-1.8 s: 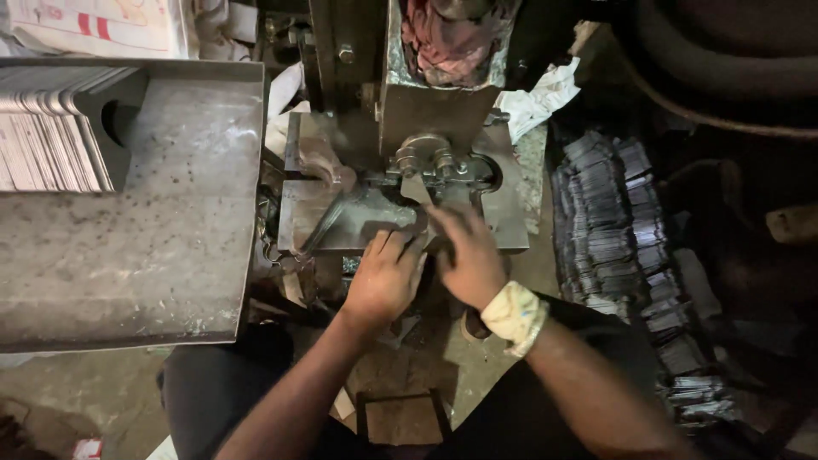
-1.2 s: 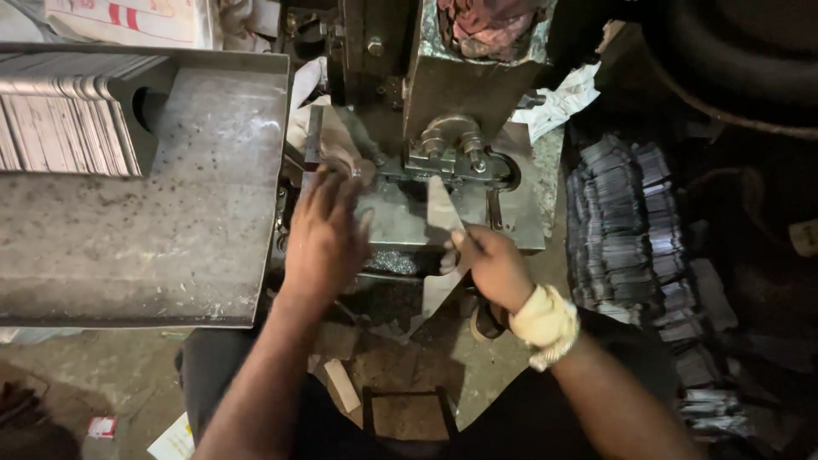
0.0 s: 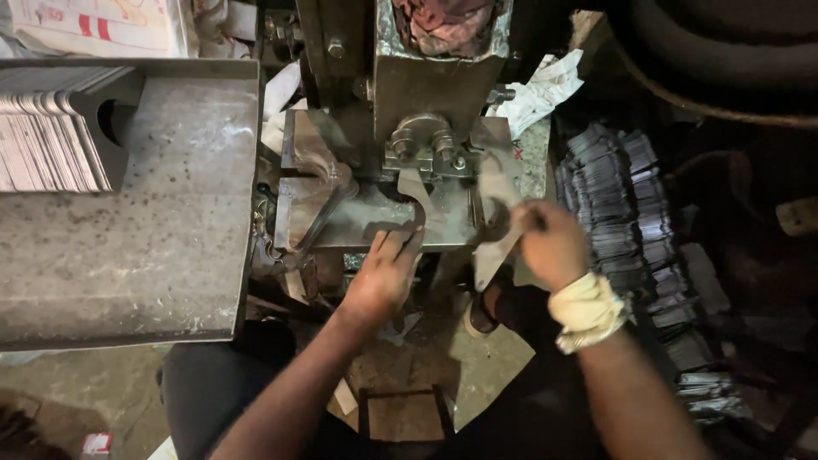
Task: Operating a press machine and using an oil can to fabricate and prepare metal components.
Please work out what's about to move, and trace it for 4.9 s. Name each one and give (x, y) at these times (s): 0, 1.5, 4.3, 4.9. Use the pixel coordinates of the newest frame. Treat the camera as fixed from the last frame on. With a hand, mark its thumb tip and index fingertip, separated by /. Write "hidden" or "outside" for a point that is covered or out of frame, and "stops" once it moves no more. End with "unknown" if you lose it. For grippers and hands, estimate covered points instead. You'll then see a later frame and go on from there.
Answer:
curved notched metal plate: (509, 217) (497, 178) hidden hidden
curved notched metal plate: hidden hidden (489, 190) (441, 226)
curved notched metal plate: hidden hidden (335, 149) (369, 220)
left hand: (413, 264)/(418, 231) (314, 218)/(301, 187) (349, 211)/(348, 182) (390, 276)/(407, 248)
right hand: (516, 209)/(516, 207) (435, 216)/(422, 227) (477, 190)/(479, 166) (451, 201)/(443, 202)

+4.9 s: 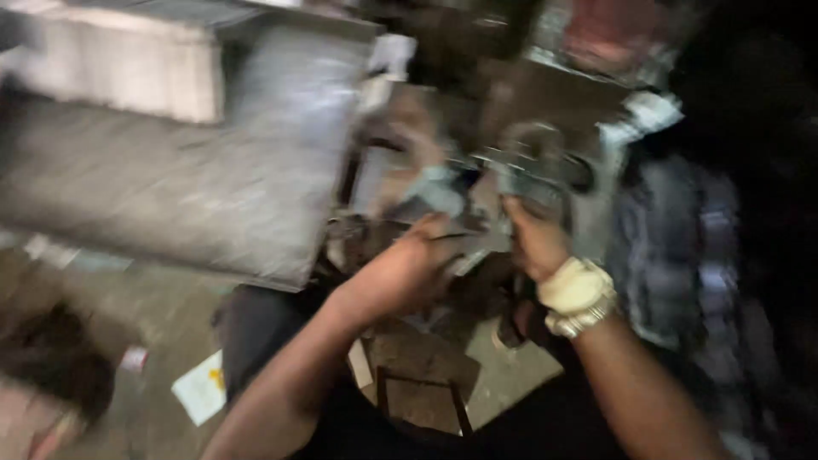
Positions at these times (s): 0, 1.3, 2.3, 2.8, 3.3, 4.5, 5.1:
curved notched metal plate: (498, 230) (605, 185) (605, 185) (605, 185) hidden hidden hidden
curved notched metal plate: (441, 211) (516, 213) (508, 213) (530, 236) (607, 187) stops
rusty notched metal plate: hidden (431, 149) (431, 149) (509, 219) (509, 217) (527, 211) (493, 250)
left hand: (449, 269)/(472, 246) (501, 259)/(510, 226) (409, 192)/(418, 156) (479, 261)/(495, 230) (481, 264)/(500, 239) (418, 193)/(418, 158) (404, 198)/(413, 159)
right hand: (516, 208)/(505, 207) (523, 249)/(516, 212) (511, 193)/(497, 201) (543, 224)/(537, 224) (615, 170)/(617, 166) (532, 226)/(524, 228) (499, 238)/(484, 248)

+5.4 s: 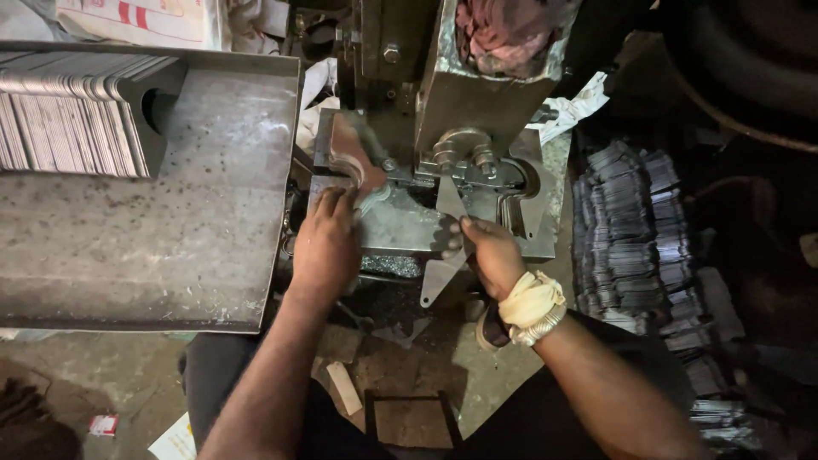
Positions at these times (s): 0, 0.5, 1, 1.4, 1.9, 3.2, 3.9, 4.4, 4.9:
rusty notched metal plate: (463, 240) (479, 243) (508, 237) (541, 230) (550, 181) (546, 189) (546, 189) hidden hidden
rusty notched metal plate: (371, 175) (395, 187) (417, 199) (455, 244) (453, 231) (451, 233) (461, 234) (578, 213) (559, 194)
rusty notched metal plate: hidden hidden (367, 180) (367, 180) (367, 180) (367, 180) (375, 184) (465, 240) (458, 230)
left hand: (355, 223)/(353, 188) (372, 227)/(376, 207) (411, 266)/(424, 245) (429, 299)/(448, 272) (428, 280)/(443, 249) (357, 215)/(348, 190) (362, 234)/(368, 201) (443, 296)/(458, 267) (429, 277)/(448, 246)
right hand: (464, 220)/(453, 229) (491, 237)/(489, 213) unknown

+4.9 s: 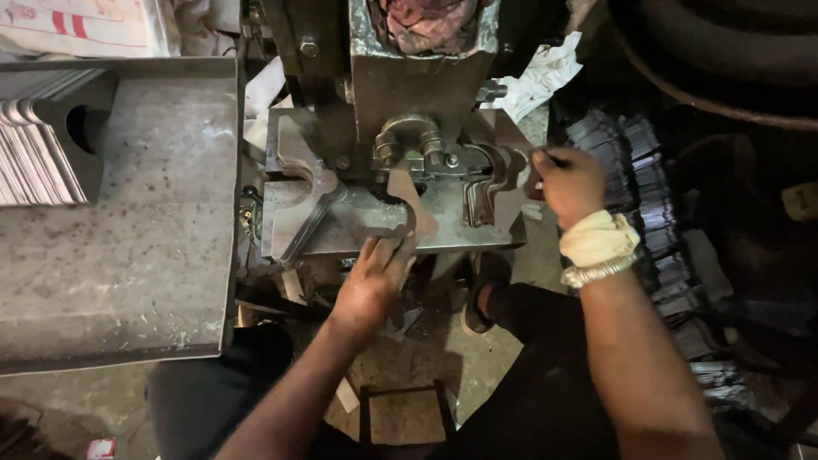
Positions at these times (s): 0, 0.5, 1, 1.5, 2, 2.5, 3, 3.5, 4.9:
rusty notched metal plate: (525, 172) (502, 168) (505, 168) (505, 168) (505, 168) hidden hidden hidden hidden
rusty notched metal plate: (421, 222) (419, 220) (393, 256) (418, 219) (420, 233) (527, 169) (512, 174) (499, 172) (500, 170)
curved notched metal plate: (325, 183) (325, 183) (325, 183) (325, 183) (388, 229) (419, 224) (420, 226) (425, 230) (418, 224)
left hand: (394, 275)/(410, 241) (401, 273)/(407, 240) (369, 281)/(367, 241) (300, 233)/(293, 197) (373, 288)/(378, 259) (405, 269)/(406, 238) (408, 271)/(408, 240) (412, 279)/(414, 251) (298, 236)/(295, 205)
right hand: (535, 155)/(535, 157) (498, 180)/(505, 163) (421, 276)/(413, 259) (413, 197)/(402, 210) (427, 208)/(421, 212) (531, 155)/(537, 159) (541, 150)/(537, 136) (498, 210)/(516, 174) (417, 205)/(406, 211)

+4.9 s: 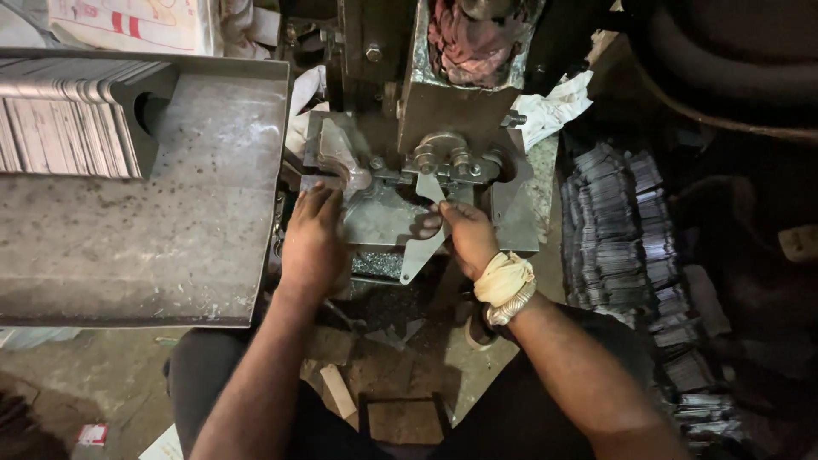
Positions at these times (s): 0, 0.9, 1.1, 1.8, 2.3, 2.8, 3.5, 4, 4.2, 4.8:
curved notched metal plate: (441, 224) (534, 181) (522, 181) (524, 171) (524, 171) (524, 171) hidden hidden hidden hidden
curved notched metal plate: (358, 176) (445, 220) (446, 220) (422, 256) (441, 225) (445, 227) (523, 182) (524, 172) stops
curved notched metal plate: hidden (361, 178) (361, 178) (361, 178) (361, 178) (411, 212) (446, 219) (441, 215) (431, 226) (442, 225)
left hand: (336, 220)/(337, 191) (426, 266)/(436, 232) (426, 267)/(437, 234) (418, 276)/(411, 233) (337, 218)/(338, 186) (392, 257)/(401, 230) (417, 274)/(429, 243) (432, 263)/(436, 237) (428, 273)/(430, 244) (345, 217)/(338, 189)
right hand: (442, 205)/(431, 210) (552, 172)/(551, 172) (525, 159)/(530, 155) (447, 271)/(436, 250) (439, 200)/(429, 210) (456, 214)/(450, 220) (530, 160)/(535, 156) (457, 249)/(449, 220) (442, 265)/(432, 235) (444, 204)/(433, 214)

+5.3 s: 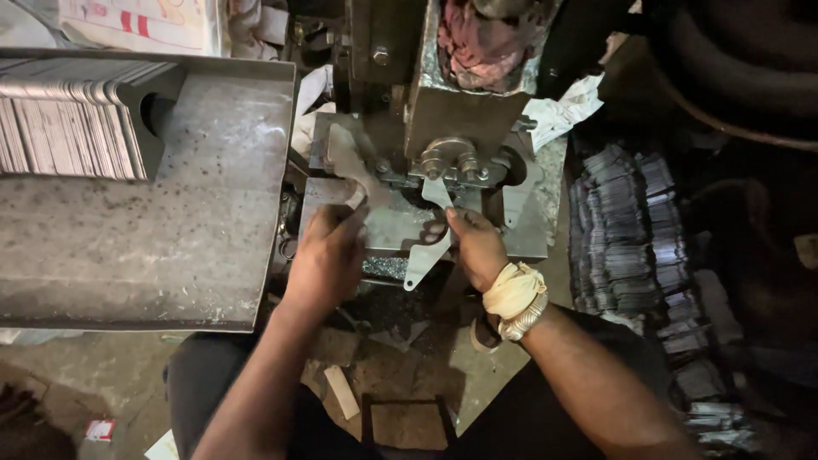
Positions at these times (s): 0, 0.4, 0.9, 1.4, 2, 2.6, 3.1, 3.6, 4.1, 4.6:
curved notched metal plate: (446, 230) (511, 240) (526, 183) (534, 174) (534, 174) (534, 174) hidden hidden hidden hidden
curved notched metal plate: (371, 189) (444, 225) (452, 225) (449, 221) (444, 229) (447, 232) (552, 219) (529, 173) stops
curved notched metal plate: hidden (363, 182) (363, 182) (363, 182) (363, 182) (412, 225) (451, 226) (448, 227) (451, 227) (413, 283)
left hand: (358, 240)/(362, 211) (428, 275)/(434, 245) (435, 270)/(440, 237) (435, 270)/(440, 245) (347, 223)/(340, 192) (392, 266)/(405, 238) (432, 273)/(440, 242) (423, 278)/(436, 242) (431, 271)/(441, 238) (412, 292)/(415, 249)
right hand: (450, 210)/(438, 215) (516, 231)/(514, 227) (529, 164)/(542, 160) (453, 259)/(445, 222) (448, 209)/(436, 218) (451, 210)/(439, 215) (562, 209)/(557, 207) (563, 158)/(562, 151) (570, 168)/(570, 161) (447, 291)/(438, 276)

